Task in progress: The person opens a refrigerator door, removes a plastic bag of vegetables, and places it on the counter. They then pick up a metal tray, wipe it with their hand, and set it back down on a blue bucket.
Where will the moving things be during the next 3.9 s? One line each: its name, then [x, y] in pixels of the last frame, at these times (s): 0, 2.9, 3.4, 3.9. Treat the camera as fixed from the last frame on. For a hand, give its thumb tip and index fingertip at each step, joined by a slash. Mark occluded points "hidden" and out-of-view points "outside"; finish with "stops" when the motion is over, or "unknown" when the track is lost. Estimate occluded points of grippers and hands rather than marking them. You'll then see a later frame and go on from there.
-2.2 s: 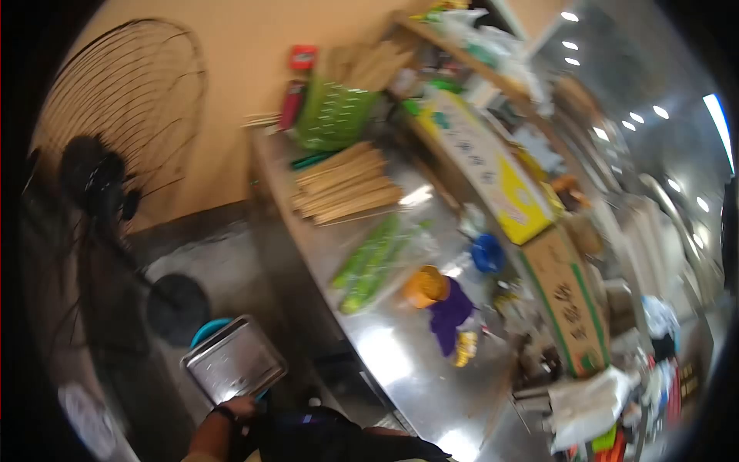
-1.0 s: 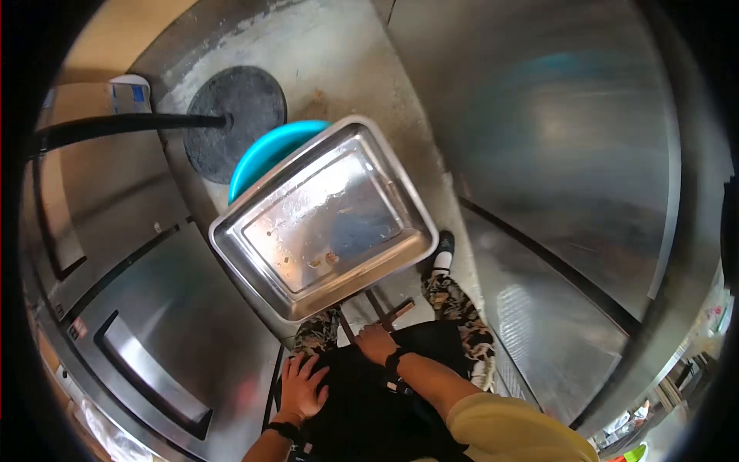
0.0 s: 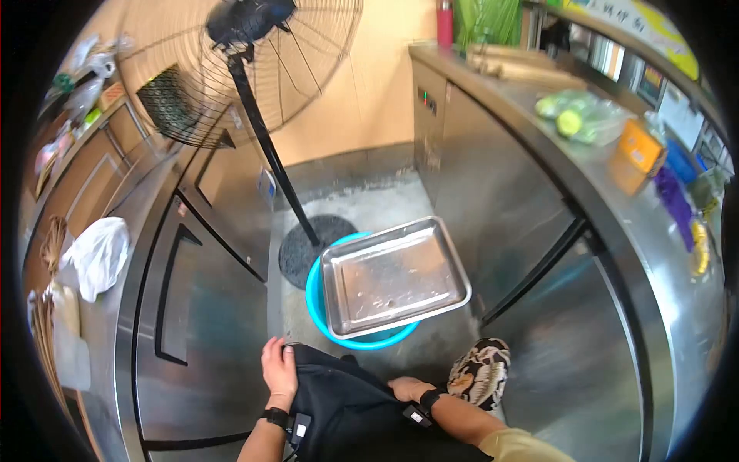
rectangular steel tray: [393, 278] hidden [361, 274] [364, 277]

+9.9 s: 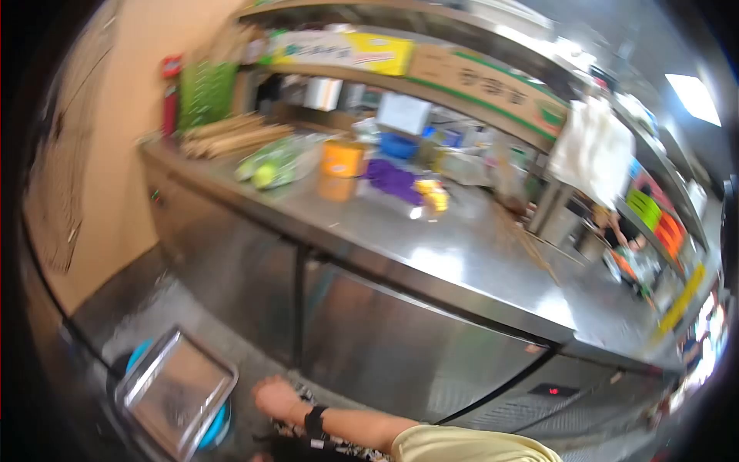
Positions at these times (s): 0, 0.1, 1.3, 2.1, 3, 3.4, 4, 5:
rectangular steel tray: [176, 393] [176, 393] [160, 396] [168, 419] [155, 406] stops
stainless steel refrigerator door: [237, 277] [237, 277] [237, 277] [237, 277] [237, 277] [238, 269] [229, 279] [195, 291]
left hand: [271, 457]/[267, 456] [272, 461]/[269, 459] outside/[270, 461] outside outside/[269, 461] outside outside [202, 353]/[199, 331]
right hand: [262, 402]/[264, 398] [259, 402]/[262, 399] [207, 396]/[213, 399] [209, 410]/[212, 416] [225, 414]/[218, 408] [276, 304]/[298, 283] [256, 330]/[263, 313] [242, 380]/[239, 348]

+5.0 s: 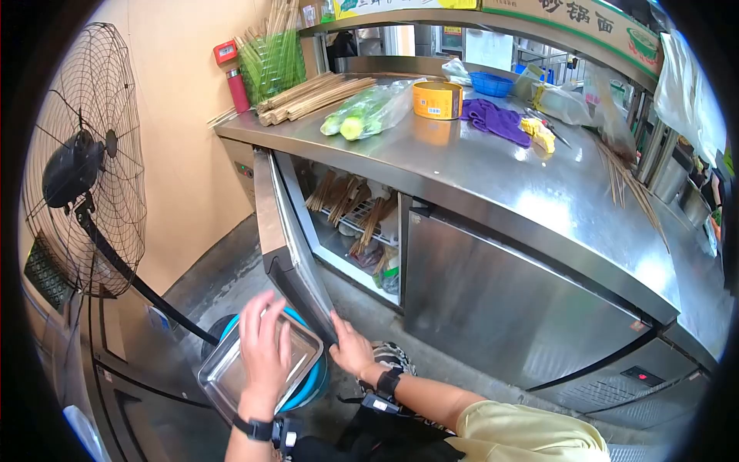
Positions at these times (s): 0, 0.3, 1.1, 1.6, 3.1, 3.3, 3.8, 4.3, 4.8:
stainless steel refrigerator door: [291, 254] [280, 238] [267, 229] [259, 223] [268, 227] [263, 235] [256, 240] [260, 246] [260, 246]
clear plastic bag of green vegetables: [367, 112] [367, 112] [363, 104] [366, 132] [375, 190] [383, 229] [438, 299] [429, 361] [408, 331]
left hand: [286, 326]/[282, 304] [301, 263]/[297, 261] [293, 264]/[288, 267] [290, 267]/[286, 272] [295, 264]/[292, 263] [293, 264]/[288, 264] [291, 265]/[288, 270] [317, 296]/[304, 277] [383, 331]/[356, 301]
right hand: [336, 345]/[335, 312] [335, 350]/[328, 329] [341, 142]/[340, 120] [377, 182]/[379, 150] [420, 199]/[341, 197] [425, 266]/[357, 260] [479, 354]/[441, 367] [462, 395]/[436, 393] [446, 379]/[421, 364]

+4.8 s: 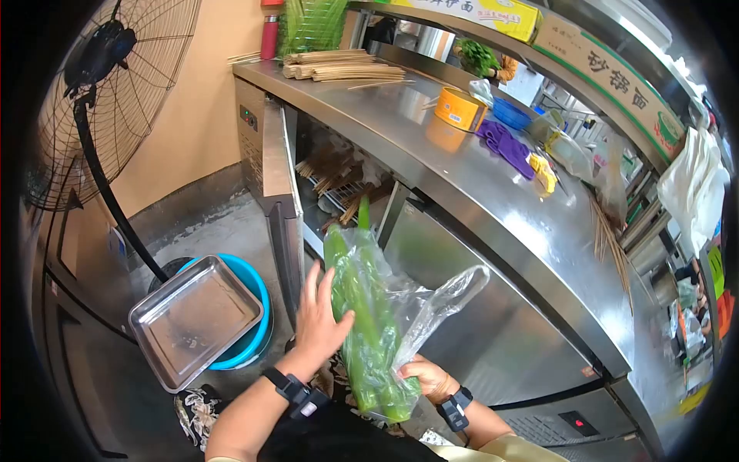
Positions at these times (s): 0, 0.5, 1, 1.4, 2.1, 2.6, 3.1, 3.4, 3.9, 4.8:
rectangular steel tray: [195, 322] [195, 322] [195, 322] [195, 322] [195, 322] [195, 322] [197, 318] [207, 317] [218, 301] [228, 288]
stainless steel refrigerator door: [282, 196] [268, 180] [277, 189] [276, 188] [270, 194] [321, 196] stops
clear plastic bag of green vegetables: [372, 318] [351, 296] [352, 217] [344, 200] [385, 198] hidden hidden hidden hidden hidden
left hand: [349, 311]/[331, 272] [299, 220]/[302, 209] [286, 223]/[289, 224] [280, 226]/[284, 227] [285, 227]/[288, 226] [392, 266]/[400, 254] [171, 372]/[156, 358] [175, 375]/[172, 374] [183, 377]/[178, 361] [192, 371]/[181, 350]
right hand: [399, 375]/[376, 354] [370, 335]/[347, 328] [351, 268]/[337, 259] [348, 202]/[347, 195] [355, 192]/[371, 191] [333, 347]/[325, 334] [318, 355]/[313, 334] [308, 356]/[305, 334] [299, 354]/[298, 335] [253, 369]/[248, 359]

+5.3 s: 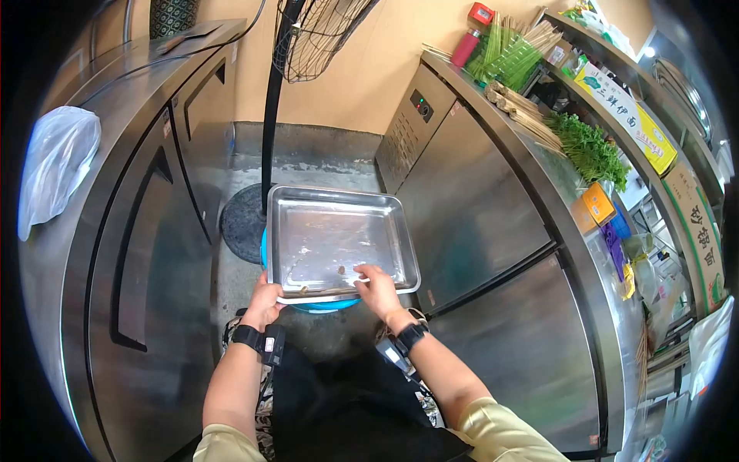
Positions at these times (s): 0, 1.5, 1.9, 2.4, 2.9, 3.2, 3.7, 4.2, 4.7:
rectangular steel tray: [341, 244] [331, 234] [341, 234] [343, 230] [346, 232] [359, 228] [399, 222] [351, 236] [324, 247]
left hand: [282, 293]/[278, 267] [286, 289]/[279, 262] [308, 289]/[297, 262] [260, 323]/[257, 316] [260, 321]/[256, 315] [255, 320]/[254, 315] [258, 316]/[259, 312] [258, 318]/[259, 313] [244, 325]/[246, 321]
right hand: [357, 283]/[357, 271] [361, 270]/[352, 270] [364, 275]/[361, 268] [367, 269]/[361, 264] [371, 272]/[365, 266] [380, 277]/[374, 270] [416, 280]/[410, 271] [375, 275]/[369, 269] [328, 281]/[322, 281]

